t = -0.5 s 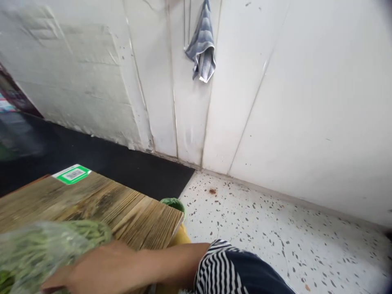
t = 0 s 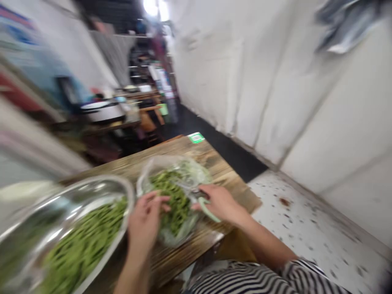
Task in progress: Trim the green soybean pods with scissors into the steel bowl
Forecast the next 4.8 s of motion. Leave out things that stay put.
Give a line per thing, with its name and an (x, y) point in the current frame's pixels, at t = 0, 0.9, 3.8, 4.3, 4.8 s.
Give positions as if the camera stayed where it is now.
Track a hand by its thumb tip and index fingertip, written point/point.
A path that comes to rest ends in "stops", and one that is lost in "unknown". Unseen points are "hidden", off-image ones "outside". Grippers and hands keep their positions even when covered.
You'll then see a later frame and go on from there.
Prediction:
scissors with pale green handles: (198, 197) (191, 206) hidden (193, 203) (200, 211)
green soybean pod: hidden (158, 206) hidden (166, 203) (159, 221)
right hand: (190, 209)/(195, 195) (185, 222)/(194, 211) unknown

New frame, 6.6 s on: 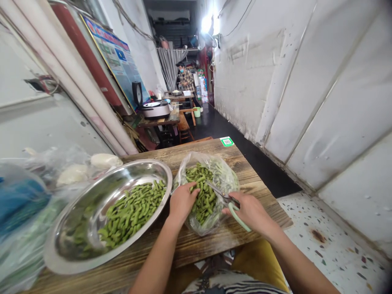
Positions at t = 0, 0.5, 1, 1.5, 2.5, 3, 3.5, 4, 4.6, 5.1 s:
scissors with pale green handles: (228, 201) (226, 201) (224, 201) (225, 203) (219, 202) (224, 201) (224, 199) (223, 209) (225, 208) (227, 205)
green soybean pod: hidden (192, 192) (191, 194) (192, 196) (182, 201) (180, 203) hidden hidden hidden hidden
green soybean pod: hidden hidden hidden hidden hidden hidden hidden (190, 205) (194, 195) (194, 193)
left hand: (198, 188)/(197, 184) (204, 190)/(203, 189) (206, 194)/(204, 198) (206, 197)/(202, 199) (199, 196)/(195, 194) (198, 196)/(197, 193) unknown
right hand: (224, 211)/(227, 200) (221, 214)/(224, 199) (218, 214)/(223, 204) (221, 217)/(226, 209) (212, 215)/(217, 202) (218, 211)/(223, 206) (219, 207)/(222, 199) (217, 222)/(220, 209) (220, 221)/(224, 206) (222, 215)/(225, 206)

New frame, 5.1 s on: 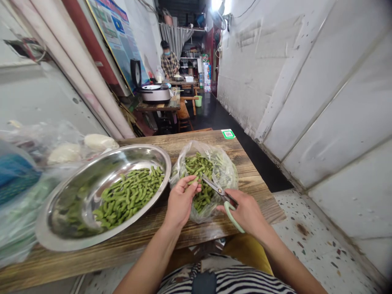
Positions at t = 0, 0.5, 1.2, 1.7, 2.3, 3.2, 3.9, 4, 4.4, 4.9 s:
scissors with pale green handles: (225, 196) (221, 200) (222, 198) (218, 200) (218, 199) (226, 193) (222, 195) (222, 195) (223, 193) (220, 197)
green soybean pod: hidden hidden hidden hidden hidden (193, 177) (197, 184) stops
left hand: (199, 182)/(196, 177) (204, 188)/(199, 184) (200, 184)/(195, 180) (202, 186)/(196, 183) (191, 186)/(185, 184) (201, 177)/(202, 173) (205, 185)/(205, 183) (205, 186)/(204, 184) (198, 180)/(195, 178) (201, 184)/(198, 184)
right hand: (220, 205)/(223, 197) (213, 214)/(220, 203) (215, 212)/(220, 197) (210, 213)/(217, 198) (213, 208)/(219, 207) (219, 204)/(224, 196) (215, 207)/(221, 200) (214, 207)/(221, 201) (215, 205)/(219, 193) (211, 210)/(217, 194)

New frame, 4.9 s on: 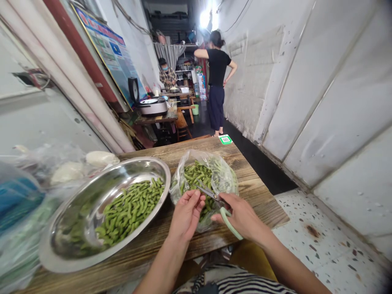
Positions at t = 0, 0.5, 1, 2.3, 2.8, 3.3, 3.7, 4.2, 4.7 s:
scissors with pale green handles: (220, 203) (219, 205) (226, 197) (221, 202) (221, 202) (225, 201) (220, 203) (222, 206) (224, 205)
green soybean pod: hidden hidden hidden (197, 198) (195, 198) (190, 188) (191, 192) (186, 194) hidden
left hand: (200, 191)/(198, 192) (199, 194)/(196, 197) (196, 190)/(197, 187) (204, 196)/(207, 202) (206, 196)/(206, 200) (199, 188)/(197, 186) (199, 192)/(197, 193) (191, 193)/(190, 191) (186, 189)/(186, 188)
right hand: (212, 217)/(217, 200) (213, 216)/(220, 212) (221, 207)/(225, 202) (213, 219)/(217, 199) (214, 214)/(220, 203) (216, 213)/(221, 195) (212, 217)/(217, 203) (219, 216)/(222, 212) (221, 216)/(223, 209)

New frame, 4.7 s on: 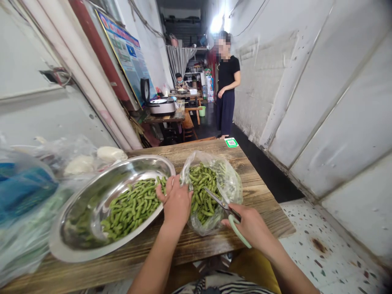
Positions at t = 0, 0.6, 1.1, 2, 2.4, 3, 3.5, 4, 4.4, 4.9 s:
left hand: (190, 190)/(190, 189) (208, 196)/(209, 196) (210, 199)/(208, 201) (206, 200)/(207, 208) (207, 201)/(207, 213) (187, 182)/(193, 180) (196, 174)/(198, 174) (207, 190)/(208, 187) (208, 195)/(209, 201) (206, 196)/(206, 194)
right hand: (224, 221)/(226, 214) (219, 224)/(224, 207) (220, 225)/(229, 222) (217, 226)/(221, 206) (218, 224)/(224, 218) (224, 215)/(228, 213) (225, 215)/(227, 209) (221, 218)/(225, 202) (220, 221)/(229, 219) (222, 218)/(226, 213)

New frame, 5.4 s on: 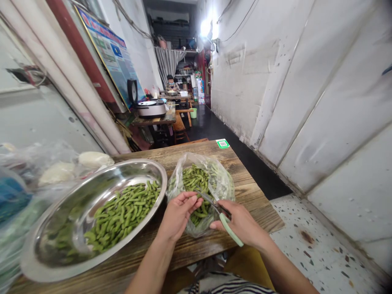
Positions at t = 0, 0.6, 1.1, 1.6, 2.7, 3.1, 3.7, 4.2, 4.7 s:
scissors with pale green handles: (219, 209) (224, 205) (226, 205) (218, 206) (217, 209) (219, 205) (216, 211) (220, 207) (222, 205)
left hand: (198, 197)/(195, 195) (160, 187)/(157, 182) (197, 177)/(199, 178) (197, 192)/(197, 189) (200, 200)/(202, 201) (194, 193)/(189, 191) (197, 199)/(193, 199) (183, 190)/(184, 184) (188, 190)/(192, 184)
right hand: (210, 224)/(216, 213) (217, 216)/(223, 212) (219, 214)/(222, 206) (211, 216)/(215, 206) (209, 220)/(217, 216) (211, 218)/(214, 205) (209, 220)/(215, 218) (215, 216)/(219, 212) (216, 214)/(220, 211)

